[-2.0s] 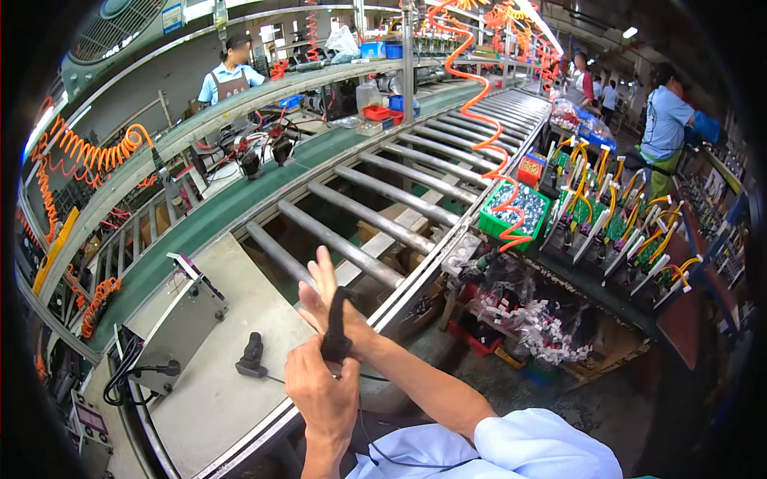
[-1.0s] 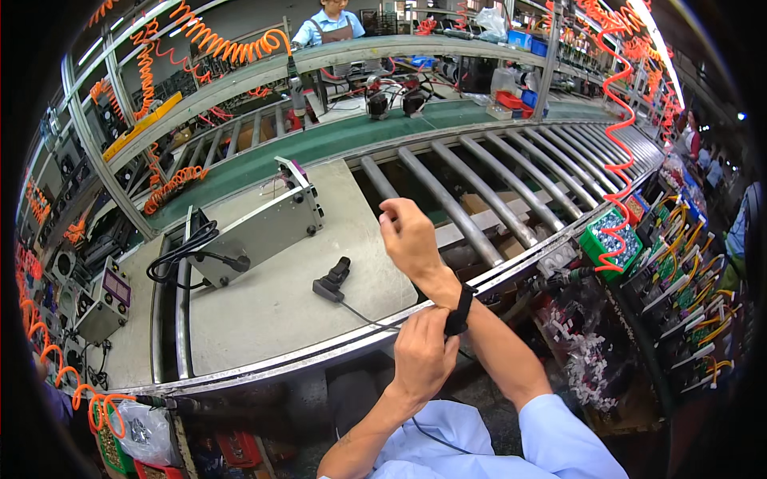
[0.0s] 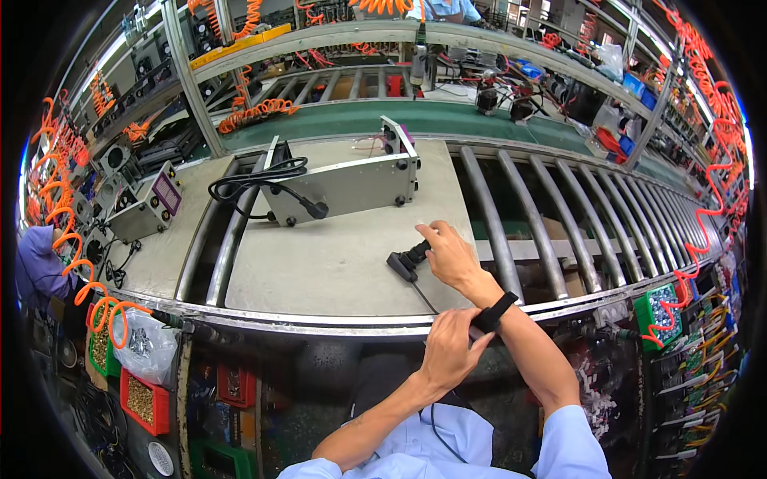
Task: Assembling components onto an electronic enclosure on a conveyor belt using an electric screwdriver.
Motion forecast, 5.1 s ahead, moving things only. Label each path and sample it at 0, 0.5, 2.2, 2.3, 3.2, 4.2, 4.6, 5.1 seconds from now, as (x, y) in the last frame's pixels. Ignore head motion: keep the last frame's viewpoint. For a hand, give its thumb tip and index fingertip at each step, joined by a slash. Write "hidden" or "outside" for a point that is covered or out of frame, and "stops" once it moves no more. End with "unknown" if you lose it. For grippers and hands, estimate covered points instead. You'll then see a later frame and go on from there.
black wrist camera with strap: (409, 260) (418, 267) (313, 345) (306, 346) (308, 363) (309, 366) (311, 374) (329, 408)
left hand: (486, 336)/(478, 314) (424, 283)/(433, 272) (356, 205)/(366, 204) (389, 219)/(379, 210) (385, 238)/(378, 240) (375, 235)/(381, 243) (366, 232)/(378, 243) (487, 427)/(480, 428)
right hand: (430, 254)/(425, 236) (429, 262)/(429, 254) (354, 352)/(354, 330) (351, 352)/(354, 317) (340, 373)/(319, 341) (352, 378)/(323, 345) (345, 368)/(325, 353) (362, 396)/(324, 359)

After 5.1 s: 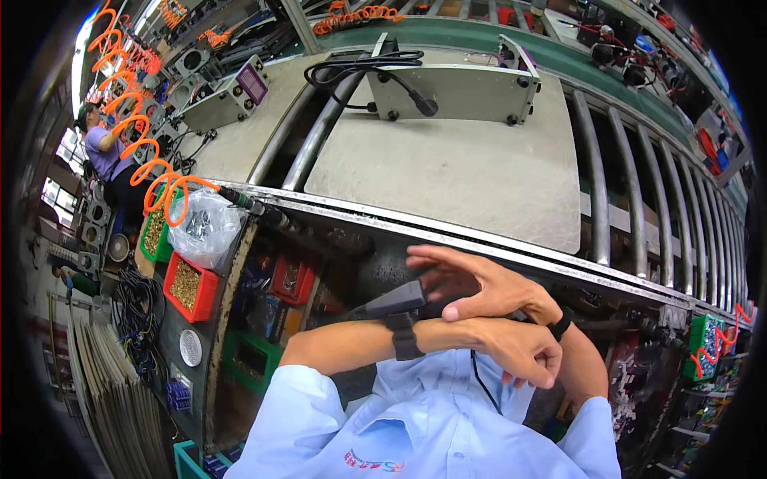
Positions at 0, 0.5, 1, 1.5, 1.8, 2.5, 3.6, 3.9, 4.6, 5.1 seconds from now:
black wrist camera with strap: (400, 316) (407, 250) (399, 231) (413, 239) (427, 259) (431, 284) (524, 362) (562, 350) hidden hidden
left hand: (551, 383)/(541, 383) (593, 107)/(578, 120) (487, 109)/(475, 109) (469, 124)/(463, 122) (473, 137)/(470, 136) (474, 170)/(475, 167) (491, 425)/(501, 384) (367, 300)/(376, 300) (365, 410)/(362, 404) (355, 441)/(351, 437)
right hand: (445, 309)/(410, 259) (446, 200)/(411, 203) (417, 226)/(407, 243) (417, 249)/(430, 228) (416, 280)/(434, 242) (428, 307)/(439, 286) (537, 382)/(540, 353) (555, 360)/(565, 358) (530, 469)/(531, 465) (546, 461)/(545, 459)

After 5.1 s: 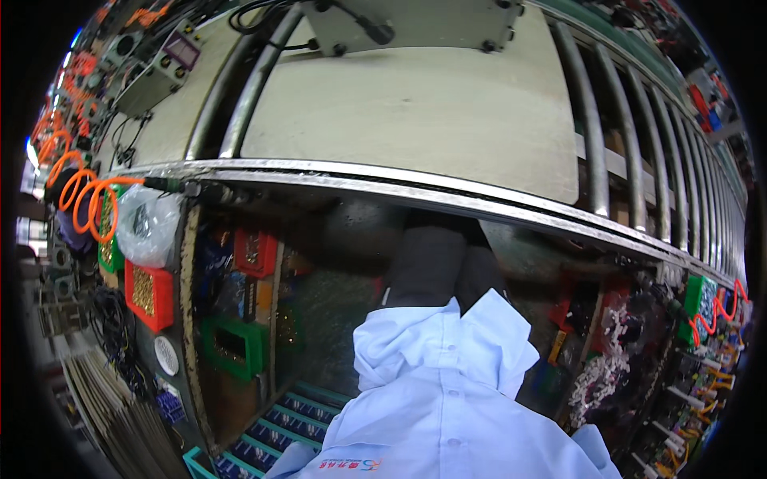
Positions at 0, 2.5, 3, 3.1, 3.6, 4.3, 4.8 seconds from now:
black wrist camera with strap: hidden hidden (338, 43) (342, 52) (394, 166) (403, 226) (379, 223)
right hand: (543, 414)/(542, 411) (645, 1)/(645, 4) (345, 5)/outside (339, 28)/(354, 3) (425, 164)/(408, 156) (412, 246)/(408, 228) (398, 247)/(399, 243)

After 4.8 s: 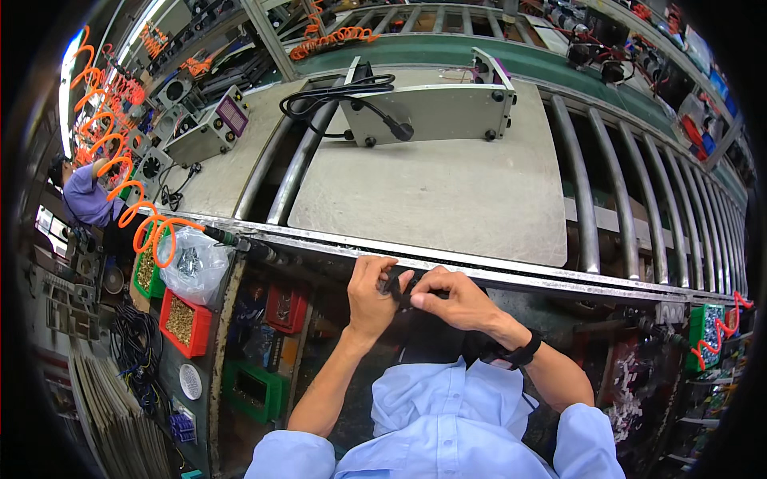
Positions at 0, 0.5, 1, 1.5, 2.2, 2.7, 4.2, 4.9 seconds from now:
black wrist camera with strap: (399, 287) (420, 302) (419, 302) (416, 303) (406, 309) (380, 298) (355, 333) (358, 330)
left hand: (403, 277)/(394, 263) (417, 311)/(409, 298) (408, 301)/(400, 283) (401, 300)/(401, 281) (418, 307)/(429, 283) (378, 264)/(396, 232) (371, 190)/(381, 192) (432, 222)/(427, 229)
right hand: (413, 305)/(414, 303) (432, 293)/(429, 299) (425, 308)/(426, 301) (433, 296)/(427, 299) (410, 311)/(410, 309) (385, 314)/(389, 311) (377, 323)/(377, 293) (366, 325)/(362, 322)

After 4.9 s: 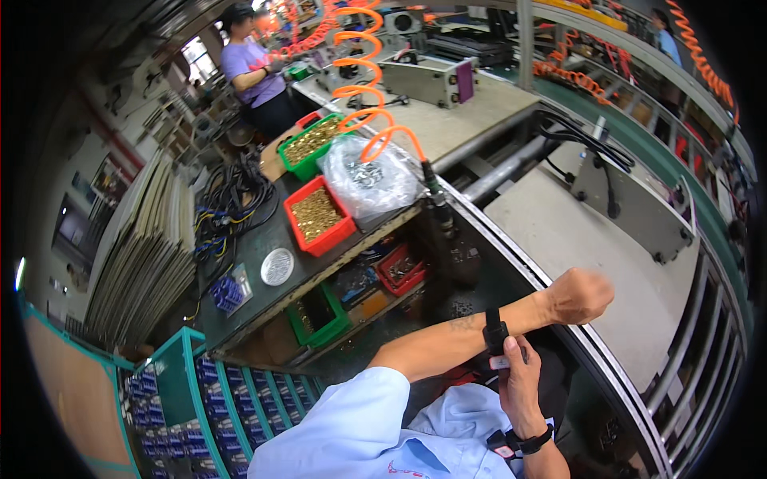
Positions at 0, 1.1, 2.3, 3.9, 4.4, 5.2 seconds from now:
black wrist camera with strap: (496, 339) (417, 389) hidden hidden hidden hidden
gray work glove with green cuff: hidden hidden hidden (604, 306) (623, 296) (622, 315)
gray work glove with green cuff: hidden hidden hidden (584, 279) (577, 243) (594, 240)
left hand: (604, 297)/(598, 299) (452, 293)/(450, 288) (174, 461)/(169, 463) (604, 325)/(608, 302) (565, 247)/(568, 237) (624, 358)/(628, 352)
right hand: (510, 340)/(499, 334) (413, 401)/(427, 381) (445, 371)/(448, 367) (611, 331)/(601, 326) (634, 313)/(628, 335) (612, 355)/(608, 350)

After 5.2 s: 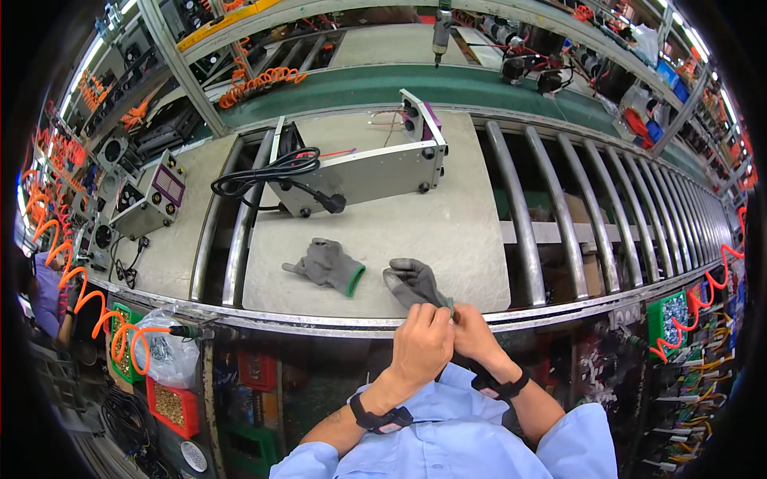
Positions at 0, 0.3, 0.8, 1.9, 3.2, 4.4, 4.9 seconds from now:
gray work glove with green cuff: (417, 285) (449, 259) (431, 250) (431, 267) (385, 263) (381, 288) (399, 263)
left hand: (446, 323)/(445, 317) (452, 319)/(454, 311) (439, 287)/(437, 283) (411, 282)/(422, 281) (369, 228)/(400, 223) (406, 269)/(413, 259) (400, 225)/(423, 215)
right hand: (442, 314)/(435, 313) (459, 257)/(443, 249) (447, 263)/(433, 248) (415, 306)/(426, 309) (386, 334)/(393, 332) (431, 284)/(448, 270) (394, 328)/(404, 325)

